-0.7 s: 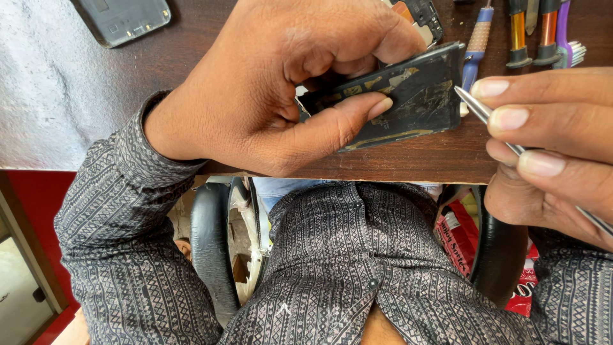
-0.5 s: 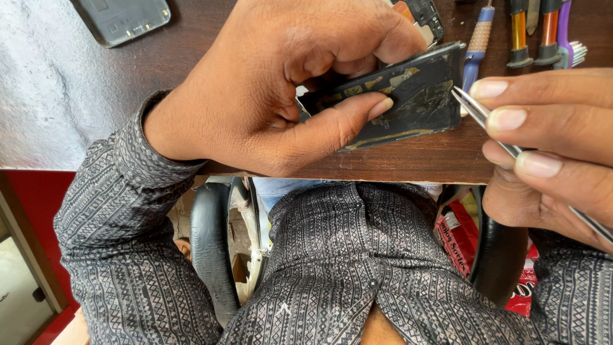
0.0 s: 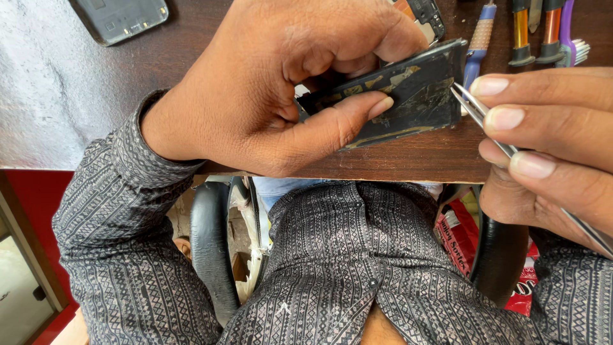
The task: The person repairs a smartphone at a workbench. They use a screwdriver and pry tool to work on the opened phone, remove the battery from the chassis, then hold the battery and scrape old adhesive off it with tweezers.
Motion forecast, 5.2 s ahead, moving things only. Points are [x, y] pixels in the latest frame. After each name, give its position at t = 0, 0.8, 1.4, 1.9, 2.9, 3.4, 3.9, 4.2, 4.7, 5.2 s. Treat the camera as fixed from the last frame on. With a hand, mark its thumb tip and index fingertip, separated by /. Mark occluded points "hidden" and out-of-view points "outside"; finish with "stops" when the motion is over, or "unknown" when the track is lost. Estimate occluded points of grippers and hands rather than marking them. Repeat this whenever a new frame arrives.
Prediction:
black phone battery: [394, 99] [389, 108] [388, 113] [391, 114] [394, 120] [392, 117] [397, 116] [404, 119] [406, 112] [411, 103]
metal tweezers: [533, 168] [528, 176] [525, 185] [521, 185] [525, 193] [520, 194] [555, 183] [569, 156] [546, 192] [495, 207]
left hand: [356, 100]/[402, 76] [362, 107]/[401, 79] [364, 111]/[398, 84] [364, 115]/[402, 92] [369, 118]/[401, 97] [375, 115]/[403, 99] [385, 110]/[415, 91] [381, 104]/[389, 84] [373, 106]/[415, 63] [373, 99]/[366, 68]
right hand: [492, 167]/[527, 155] [479, 171]/[516, 158] [474, 179]/[508, 176] [476, 178]/[502, 173] [493, 188]/[515, 169] [478, 170]/[508, 165] [480, 126]/[520, 145] [511, 121]/[550, 124] [498, 143]/[540, 167] [451, 165]/[484, 189]

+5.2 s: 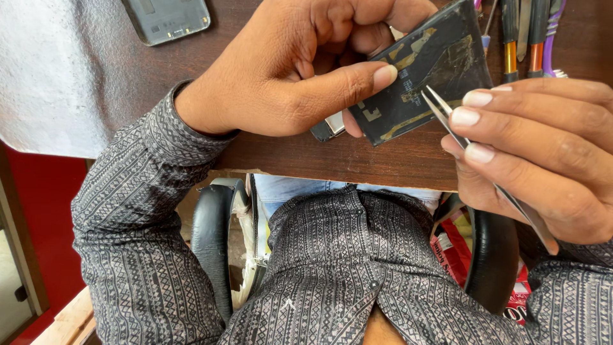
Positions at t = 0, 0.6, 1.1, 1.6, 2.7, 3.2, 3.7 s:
black phone battery: [418, 74] [416, 63] [415, 59] [409, 56] [409, 60] stops
metal tweezers: [490, 171] [474, 164] [476, 160] [479, 161] [484, 169] [484, 169] [465, 163]
left hand: [384, 68]/[380, 43] [366, 65]/[398, 23] [368, 68]/[387, 34] [368, 71]/[371, 53] [367, 66]/[372, 37] [372, 65]/[379, 34] [363, 70]/[378, 37]
right hand: [450, 140]/[480, 149] [440, 150]/[458, 155] [440, 151]/[462, 148] [454, 154]/[456, 149] [456, 171]/[466, 160] [449, 169]/[458, 157] [444, 174]/[443, 160]

